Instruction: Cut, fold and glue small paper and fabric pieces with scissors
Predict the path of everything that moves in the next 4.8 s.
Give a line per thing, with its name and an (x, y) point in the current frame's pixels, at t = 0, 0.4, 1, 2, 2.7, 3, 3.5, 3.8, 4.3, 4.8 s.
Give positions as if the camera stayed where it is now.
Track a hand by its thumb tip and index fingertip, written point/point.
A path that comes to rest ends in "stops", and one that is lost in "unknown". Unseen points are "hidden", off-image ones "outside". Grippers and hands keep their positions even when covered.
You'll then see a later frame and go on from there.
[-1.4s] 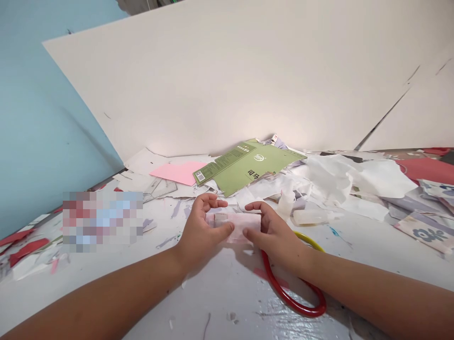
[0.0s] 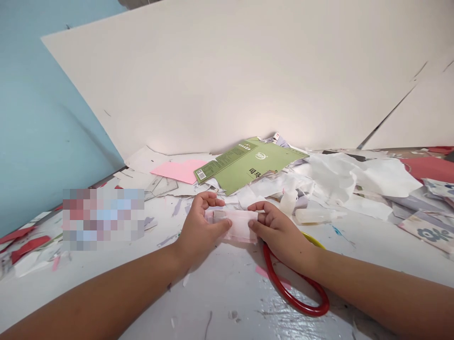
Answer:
small pink and white paper pocket: (233, 226) (231, 221) (232, 221) (231, 220) (225, 218) (223, 220) (219, 222) stops
red and yellow handled scissors: (285, 267) (285, 267) (285, 267) (285, 267) (277, 251) (280, 246) (297, 227) (286, 222) (269, 213) (273, 211)
left hand: (228, 220)/(217, 199) (227, 218)/(214, 198) (229, 223)/(218, 200) (228, 222)/(218, 201) (220, 220)/(214, 201) (215, 220)/(214, 206) (207, 207)/(213, 201) (205, 202)/(209, 190) (203, 200)/(205, 206) (205, 179)/(201, 179)
right hand: (252, 219)/(249, 213) (249, 218)/(250, 211) (246, 229)/(248, 213) (250, 219)/(250, 212) (282, 251)/(287, 242) (304, 269)/(300, 255) (317, 246)/(323, 240) unknown

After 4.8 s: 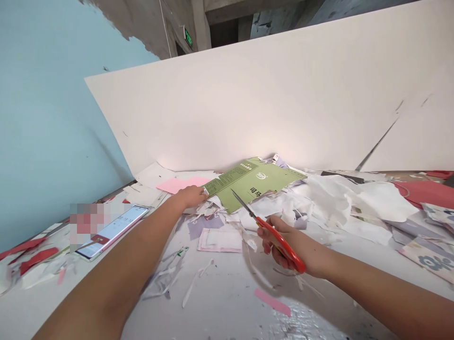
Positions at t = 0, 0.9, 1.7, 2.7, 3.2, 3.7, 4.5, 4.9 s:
red and yellow handled scissors: (270, 230) (263, 239) (316, 198) (304, 148) (304, 146) (303, 143) (335, 174) (305, 216)
flattened green and white carton: (250, 183) (240, 173) (207, 167) (203, 172) (222, 176) (221, 179) (201, 171) (186, 170)
left hand: (208, 196)/(204, 197) (201, 178)/(193, 178) (147, 177)/(144, 180) (139, 183)/(142, 179) (164, 191)/(174, 177) (264, 138)/(264, 130) (269, 132)/(268, 133) (250, 122)/(248, 126)
right hand: (258, 226)/(269, 237) (258, 237)/(267, 241) (292, 199)/(295, 211) (283, 151)/(280, 154) unknown

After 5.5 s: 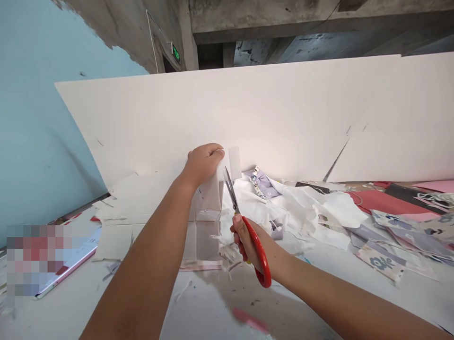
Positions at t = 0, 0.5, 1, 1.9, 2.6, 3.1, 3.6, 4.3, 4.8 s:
flattened green and white carton: (157, 219) (149, 239) (149, 238) (150, 236) (147, 239) stops
left hand: (220, 153)/(222, 162) (220, 162)/(223, 171) (220, 166)/(223, 174) (219, 171)/(218, 178) (223, 171)/(220, 180) (222, 172)/(217, 180) (219, 172)/(215, 180) stops

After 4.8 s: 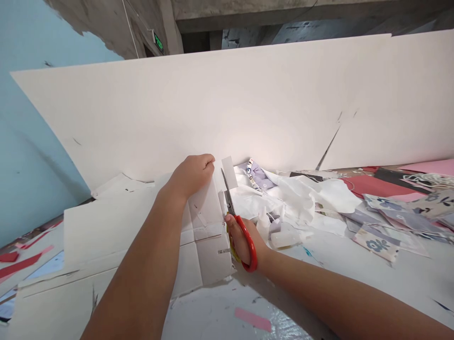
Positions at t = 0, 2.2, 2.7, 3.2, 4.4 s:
red and yellow handled scissors: (236, 220) (289, 186) (296, 187) hidden (293, 191)
flattened green and white carton: (128, 246) (138, 232) (142, 231) stops
left hand: (208, 167)/(207, 175) (223, 174)/(215, 179) (227, 174)/(219, 180) (228, 172)/(227, 183) (226, 173)/(235, 178)
right hand: (227, 216)/(236, 235) (282, 191)/(300, 189) (289, 194)/(316, 190) unknown

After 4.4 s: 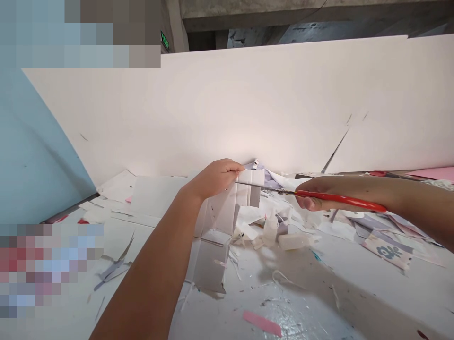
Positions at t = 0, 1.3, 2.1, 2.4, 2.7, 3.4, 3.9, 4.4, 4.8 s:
small pink and white paper pocket: hidden hidden hidden (204, 258) (204, 258) (204, 258) (210, 269) (208, 269) (202, 271)
red and yellow handled scissors: (308, 194) hidden (305, 218) stops
flattened green and white carton: (150, 232) (148, 230) (135, 219) (138, 214) (167, 191) (185, 215) stops
small green cardboard square: hidden hidden hidden hidden hidden (224, 248) (223, 255) (229, 249) (217, 269)
left hand: (236, 172)/(244, 178) (222, 168)/(225, 178) (199, 147)/(210, 154) (200, 142)/(209, 148) (219, 153)/(231, 140) (189, 271)/(207, 268) (189, 280)/(206, 277) (193, 267)/(197, 252) (192, 271)/(191, 247)

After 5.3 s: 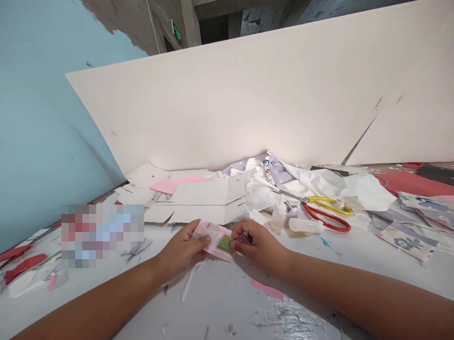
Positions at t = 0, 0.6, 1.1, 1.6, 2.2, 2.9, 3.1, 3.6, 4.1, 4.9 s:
small pink and white paper pocket: (214, 240) (210, 233) (210, 236) (211, 237) (213, 237) (213, 235) (214, 232) stops
small green cardboard square: (226, 245) (229, 229) (232, 224) (227, 230) (230, 232) (230, 232) (231, 228) (229, 228) (229, 233) (228, 233)
left hand: (212, 237)/(212, 233) (217, 237)/(221, 227) (218, 238)/(220, 229) (218, 238)/(220, 229) (216, 238)/(217, 226) (220, 243)/(221, 224) stops
right hand: (235, 243)/(235, 242) (234, 230)/(239, 235) (235, 223)/(239, 228) (232, 234)/(235, 230) (235, 232)/(232, 223) (232, 227)/(242, 233) (234, 223)/(242, 232) (235, 227)/(238, 233) (232, 232)/(233, 233) (232, 234)/(231, 231)

